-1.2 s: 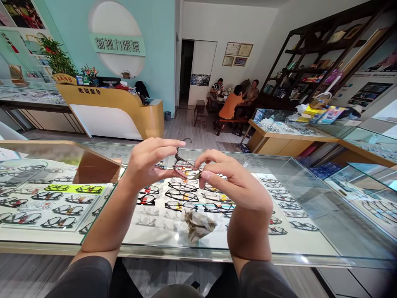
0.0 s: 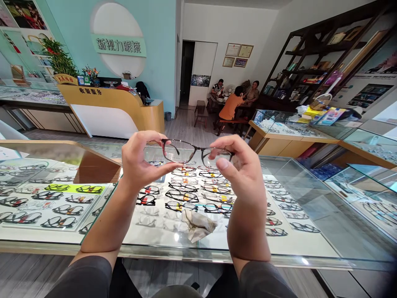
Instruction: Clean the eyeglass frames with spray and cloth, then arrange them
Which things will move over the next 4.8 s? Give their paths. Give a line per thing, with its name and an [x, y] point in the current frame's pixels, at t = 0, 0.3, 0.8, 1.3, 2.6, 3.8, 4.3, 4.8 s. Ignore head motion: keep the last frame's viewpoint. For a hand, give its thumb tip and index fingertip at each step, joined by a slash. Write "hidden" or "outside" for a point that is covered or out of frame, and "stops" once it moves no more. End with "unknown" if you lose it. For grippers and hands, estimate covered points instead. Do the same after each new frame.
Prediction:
black-framed eyeglasses: [197, 152] [191, 141] [189, 137] [183, 134] [180, 131] stops
left hand: [184, 170]/[164, 140] [179, 158]/[156, 135] [177, 150]/[155, 135] [177, 147]/[152, 130] [176, 146]/[148, 120] [179, 147]/[146, 124] [177, 148]/[148, 121] [173, 149]/[151, 121]
right hand: [211, 159]/[210, 150] [200, 158]/[214, 134] [205, 149]/[214, 133] [201, 144]/[205, 130] [194, 145]/[209, 122] [193, 143]/[206, 124] [195, 143]/[209, 123] [198, 144]/[210, 124]

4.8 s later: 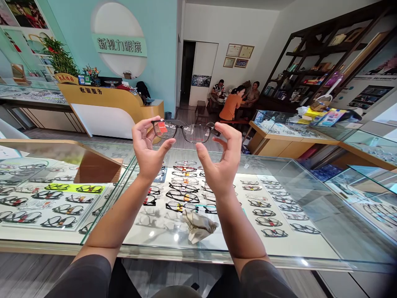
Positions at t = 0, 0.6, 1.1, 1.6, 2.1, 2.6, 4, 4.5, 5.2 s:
black-framed eyeglasses: [183, 131] [185, 134] [185, 135] [183, 136] [186, 138] [188, 140] [192, 135] [178, 135] [151, 171]
left hand: [175, 149]/[152, 121] [183, 148]/[151, 126] [182, 154]/[149, 126] [178, 156]/[150, 128] [182, 158]/[155, 130] [184, 160]/[157, 133] [189, 151]/[190, 150] [182, 142]/[177, 144] [149, 177]/[148, 179]
right hand: [200, 144]/[212, 124] [214, 134]/[208, 129] [215, 136]/[213, 128] [216, 134]/[211, 130] [219, 132]/[214, 133] [218, 133]/[214, 131] [195, 144]/[193, 145] [181, 157]/[175, 155] [206, 170]/[205, 171]

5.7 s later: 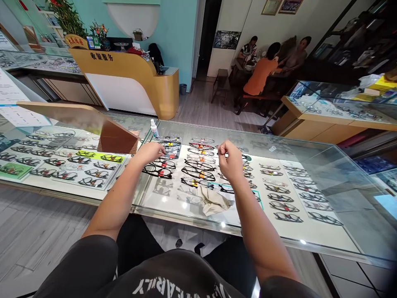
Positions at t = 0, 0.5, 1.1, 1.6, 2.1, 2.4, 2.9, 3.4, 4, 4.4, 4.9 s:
thin metal-framed eyeglasses with yellow tag: hidden hidden hidden [188, 140] [198, 151] [199, 146] [200, 149] [201, 149] stops
left hand: [162, 154]/[163, 155] [162, 148]/[165, 147] [166, 147]/[167, 147] [188, 141]/[184, 141] [197, 155]/[194, 153] [194, 151]/[192, 150] [195, 155]/[193, 154] [197, 157]/[194, 156] stops
right hand: [219, 150]/[224, 155] [214, 149]/[219, 154] [215, 155]/[217, 154] [212, 154]/[212, 151] [198, 153]/[201, 155] [211, 148]/[210, 148] [210, 149]/[209, 146] [213, 146]/[213, 146] [215, 147]/[215, 146] [217, 148]/[214, 147] [214, 145]/[211, 144]

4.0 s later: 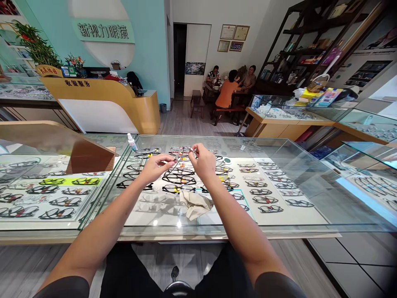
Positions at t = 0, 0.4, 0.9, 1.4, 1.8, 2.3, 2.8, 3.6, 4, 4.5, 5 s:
thin metal-framed eyeglasses with yellow tag: [180, 156] [181, 156] [181, 155] [180, 155] [179, 154] [179, 153] [178, 151] [179, 151] [163, 144] [171, 149] [174, 151]
left hand: [176, 163]/[175, 164] [178, 163]/[177, 165] [177, 162]/[175, 164] [176, 161]/[174, 163] [175, 160]/[172, 162] [175, 160]/[173, 161] [176, 160]/[172, 159] [176, 161]/[173, 160] [166, 151]/[164, 151] [172, 158]/[170, 156] [165, 152]/[164, 153]
right hand: [191, 151]/[191, 151] [193, 152]/[192, 152] [190, 150]/[188, 150] [189, 150]/[187, 150] [190, 150]/[188, 148] [189, 150]/[191, 143] [175, 158]/[178, 148] [180, 159]/[181, 143] [184, 161]/[181, 147] [168, 167]/[168, 155] [169, 165]/[169, 155]

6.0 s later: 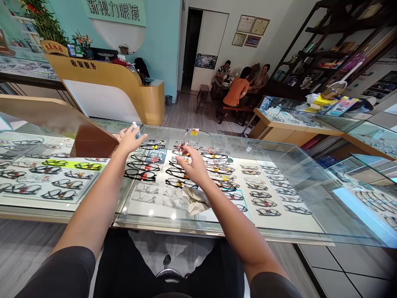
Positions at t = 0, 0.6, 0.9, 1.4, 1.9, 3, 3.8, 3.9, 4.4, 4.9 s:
thin metal-framed eyeglasses with yellow tag: [184, 144] [187, 142] [193, 139] [193, 139] [187, 145] [187, 142] [189, 142] [188, 142] [189, 141] [201, 135]
small white spray bottle: [136, 131] [135, 124] [142, 119] [169, 142] [162, 145] [174, 154] [131, 130] [132, 134] [130, 138] [131, 138]
left hand: [148, 135]/[142, 129] [145, 130]/[139, 118] [154, 128]/[145, 113] [174, 143]/[175, 137] [156, 126]/[165, 148] [179, 149]/[171, 161] [137, 135]/[135, 134] [136, 137]/[134, 136] [135, 143]/[131, 138] [150, 134]/[146, 126]
right hand: [176, 157]/[177, 148] [179, 154]/[180, 146] [185, 150]/[185, 141] [187, 148]/[185, 141] [182, 153]/[179, 151] [185, 150]/[179, 147] [188, 147]/[182, 144] [188, 147]/[182, 144] [189, 147]/[183, 144] [201, 140]/[195, 136]

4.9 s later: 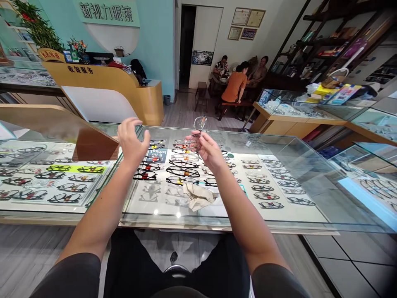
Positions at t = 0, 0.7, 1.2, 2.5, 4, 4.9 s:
thin metal-framed eyeglasses with yellow tag: [198, 132] [202, 130] [201, 130] [185, 140] [185, 143] [190, 139]
beige cleaning cloth: [198, 195] [200, 199] [171, 162] [179, 166] [181, 164] [184, 159]
left hand: [148, 134]/[144, 126] [201, 191]/[198, 193] [172, 138]/[170, 147] [183, 151]/[179, 146] [182, 149]/[181, 159] [177, 144]/[179, 156]
right hand: [198, 137]/[192, 134] [202, 135]/[196, 131] [202, 135]/[194, 133] [182, 150]/[176, 147] [183, 147]/[175, 151] [188, 143]/[178, 146]

